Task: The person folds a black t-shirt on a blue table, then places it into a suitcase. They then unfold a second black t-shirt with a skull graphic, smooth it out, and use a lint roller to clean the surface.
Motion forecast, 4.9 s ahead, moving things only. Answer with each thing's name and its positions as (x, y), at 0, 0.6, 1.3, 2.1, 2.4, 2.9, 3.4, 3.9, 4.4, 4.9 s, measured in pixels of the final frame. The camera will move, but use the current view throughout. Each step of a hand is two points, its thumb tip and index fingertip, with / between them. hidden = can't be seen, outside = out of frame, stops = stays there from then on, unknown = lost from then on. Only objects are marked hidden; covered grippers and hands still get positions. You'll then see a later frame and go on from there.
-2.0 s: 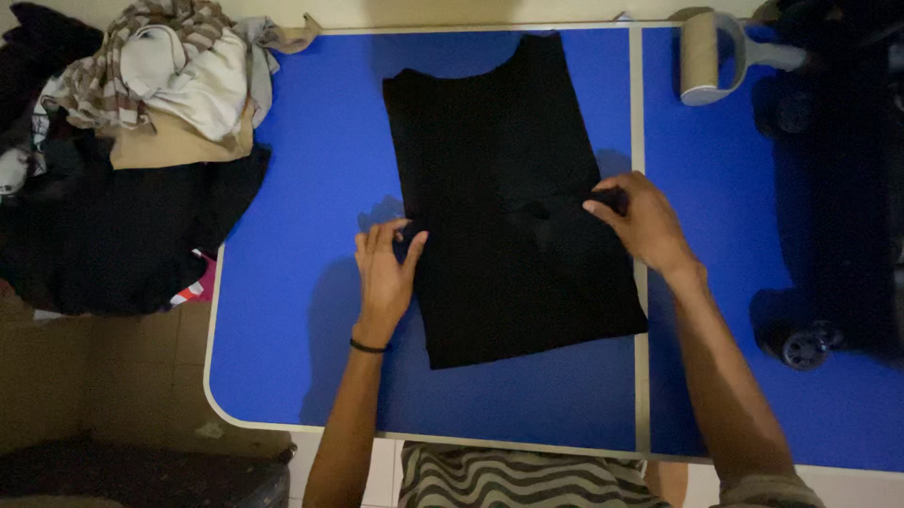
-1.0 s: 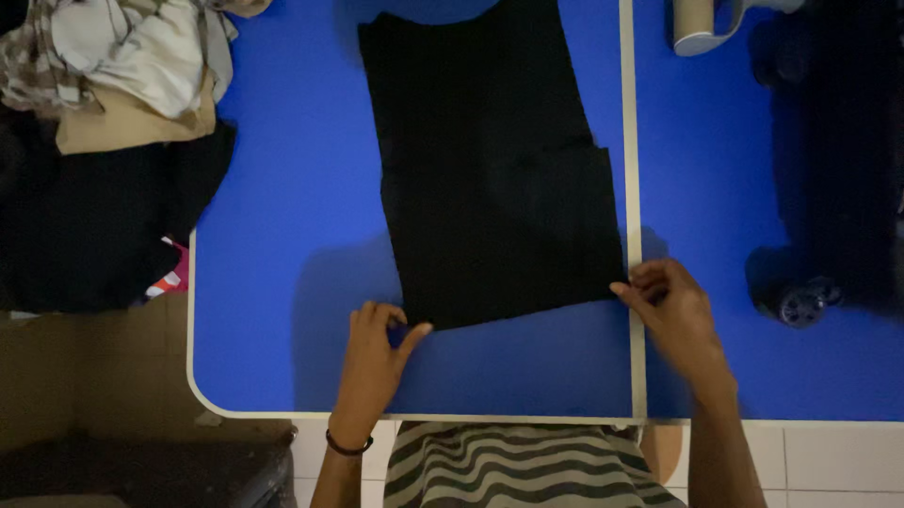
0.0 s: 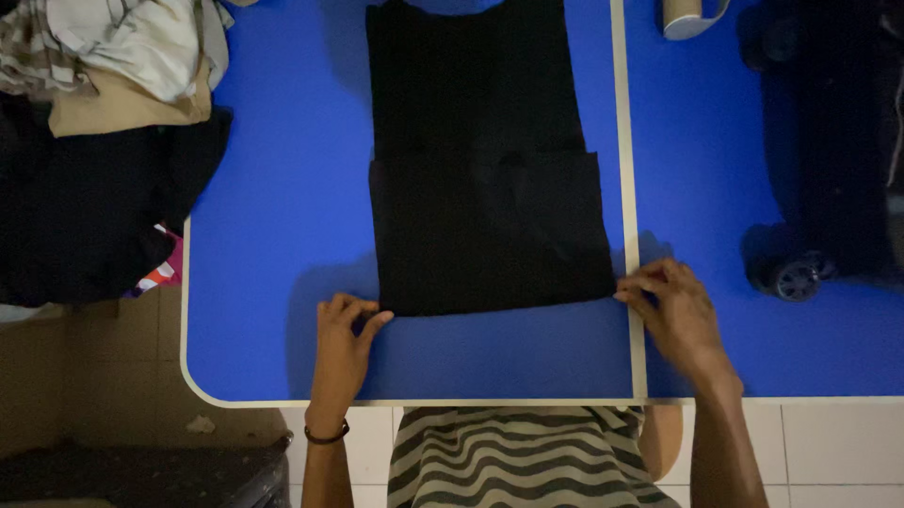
left hand: (390, 313)/(376, 305) (394, 309)/(379, 307) (400, 186)/(371, 151) (413, 197)/(378, 146) (401, 190)/(382, 145) (395, 187)/(373, 146) (386, 173)/(362, 132) (483, 181)/(485, 158) (473, 169)/(467, 164) (384, 198)/(367, 177)
right hand: (620, 298)/(626, 285) (618, 287)/(627, 272) (533, 191)/(539, 146) (521, 204)/(528, 169) (514, 190)/(517, 174) (519, 177)/(532, 172) (525, 158)/(533, 148) (537, 180)/(544, 163) (552, 163)/(553, 152) (579, 185)/(596, 173)

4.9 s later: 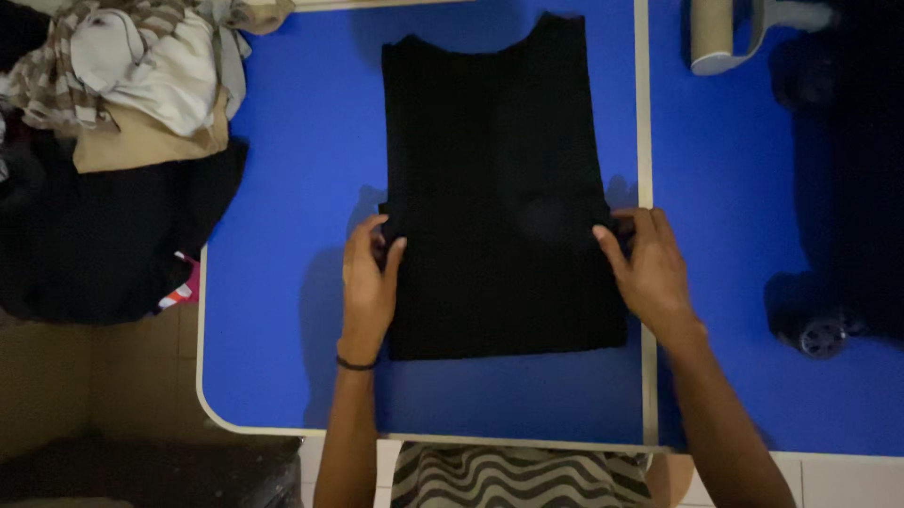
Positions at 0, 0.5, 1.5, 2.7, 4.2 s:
black t-shirt with yellow map print: (499, 200) (499, 201) (493, 202) (522, 230) (521, 211)
left hand: (398, 238)/(381, 216) (398, 235)/(379, 209) (395, 239)/(362, 202) (444, 392)/(423, 328) (429, 234)/(400, 191)
right hand: (600, 230)/(619, 217) (593, 216)/(601, 198) (577, 210)/(595, 177) (623, 361)/(667, 324) (612, 222)/(628, 193)

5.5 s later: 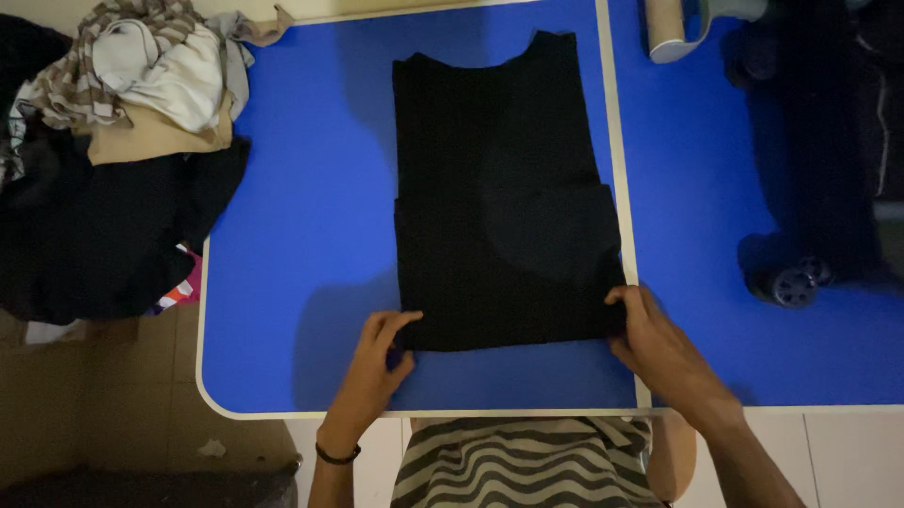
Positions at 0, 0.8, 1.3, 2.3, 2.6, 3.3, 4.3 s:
black t-shirt with yellow map print: (503, 202) (509, 242) (512, 172) (497, 170) (498, 169) (500, 165) (502, 158)
left hand: (412, 355)/(419, 312) (379, 328)/(385, 313) (374, 120)/(379, 120) (411, 240)/(397, 235) (409, 251)/(399, 258) (501, 211)/(493, 174) (486, 134)/(476, 99)
right hand: (614, 344)/(611, 296) (681, 333)/(679, 301) (634, 104)/(627, 85) (599, 206)/(615, 207) (598, 225)/(614, 221) (525, 209)/(543, 160) (613, 68)/(617, 62)

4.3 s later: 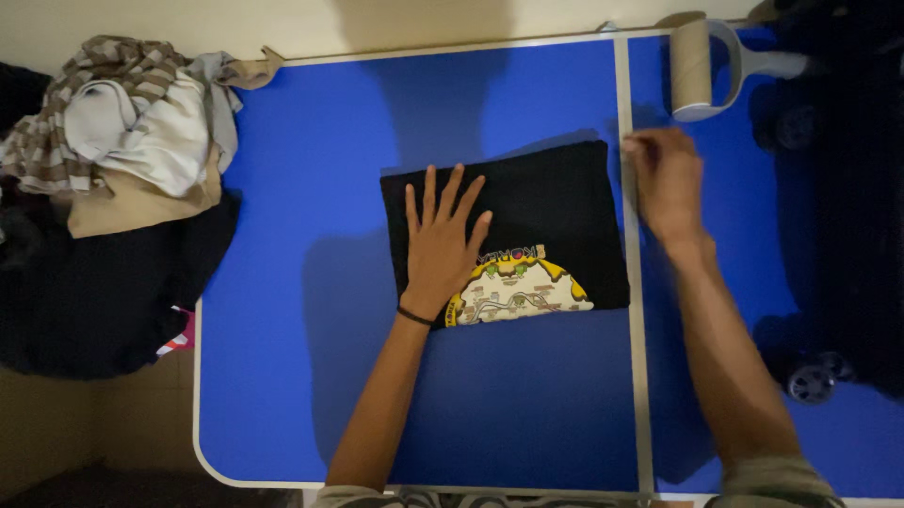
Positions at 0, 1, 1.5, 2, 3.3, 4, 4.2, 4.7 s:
black t-shirt with yellow map print: (506, 234) (505, 243) (506, 241) (499, 240) (496, 251) (501, 261) stops
left hand: (489, 214)/(478, 176) (452, 210)/(442, 173) (468, 210)/(458, 169) (417, 191)/(407, 165) (400, 346)/(386, 334) (389, 341)/(384, 333) (391, 335)/(377, 324) (392, 342)/(369, 316)
right hand: (626, 141)/(632, 133) (560, 205)/(584, 165) (579, 204)/(609, 161) (575, 174)/(584, 146) (599, 307)/(620, 302) (605, 325)/(625, 327) (602, 315)/(621, 322) (595, 321)/(624, 322)

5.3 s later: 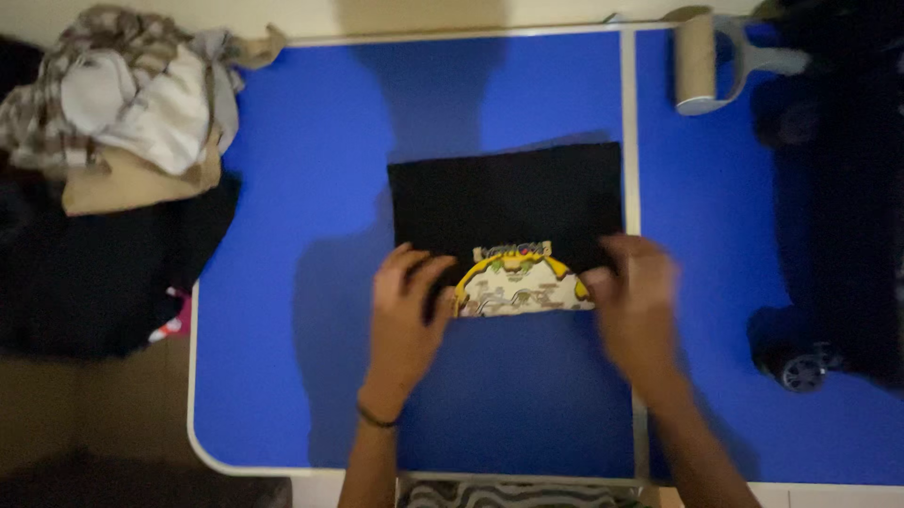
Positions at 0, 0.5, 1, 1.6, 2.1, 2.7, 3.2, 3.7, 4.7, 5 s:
black t-shirt with yellow map print: (508, 233) (508, 233) (504, 230) (502, 228) (502, 228) (500, 237) (547, 237) (573, 237) (536, 264) (533, 261)
left hand: (450, 290)/(444, 260) (463, 264)/(457, 228) (413, 165)/(397, 160) (466, 198)/(460, 158) (417, 242)/(388, 237) (416, 253)/(372, 203) (454, 237)/(426, 176) (431, 240)/(444, 212) (430, 224)/(420, 198) (436, 221)/(419, 201)
right hand: (594, 283)/(610, 251) (594, 234)/(605, 193) (582, 152)/(592, 140) (493, 204)/(503, 156) (539, 238)/(560, 190) (529, 249)/(549, 199) (484, 230)/(491, 196) (610, 216)/(595, 162) (627, 201)/(637, 169) (613, 202)/(626, 188)

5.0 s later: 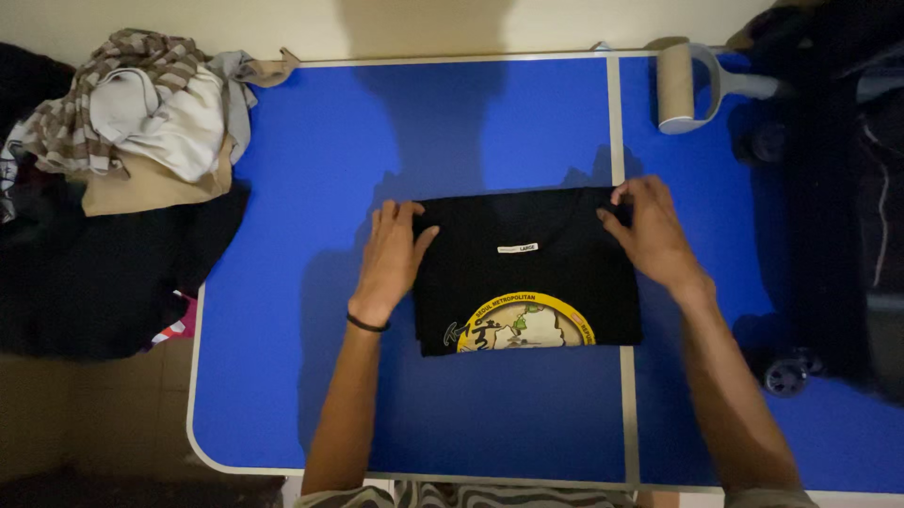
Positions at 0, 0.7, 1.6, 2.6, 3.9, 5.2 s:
black t-shirt with yellow map print: (527, 271) (527, 273) (518, 272) (511, 278) (505, 283) (500, 279)
left hand: (433, 230)/(417, 211) (426, 211)/(414, 186) (429, 319)/(413, 303) (429, 347)/(420, 322) (424, 351)/(413, 336) (516, 334)/(500, 275)
right hand: (606, 214)/(619, 201) (609, 196)/(621, 183) (420, 234)/(414, 218) (423, 239)/(416, 227) (400, 242)/(398, 235) (523, 276)/(544, 227)

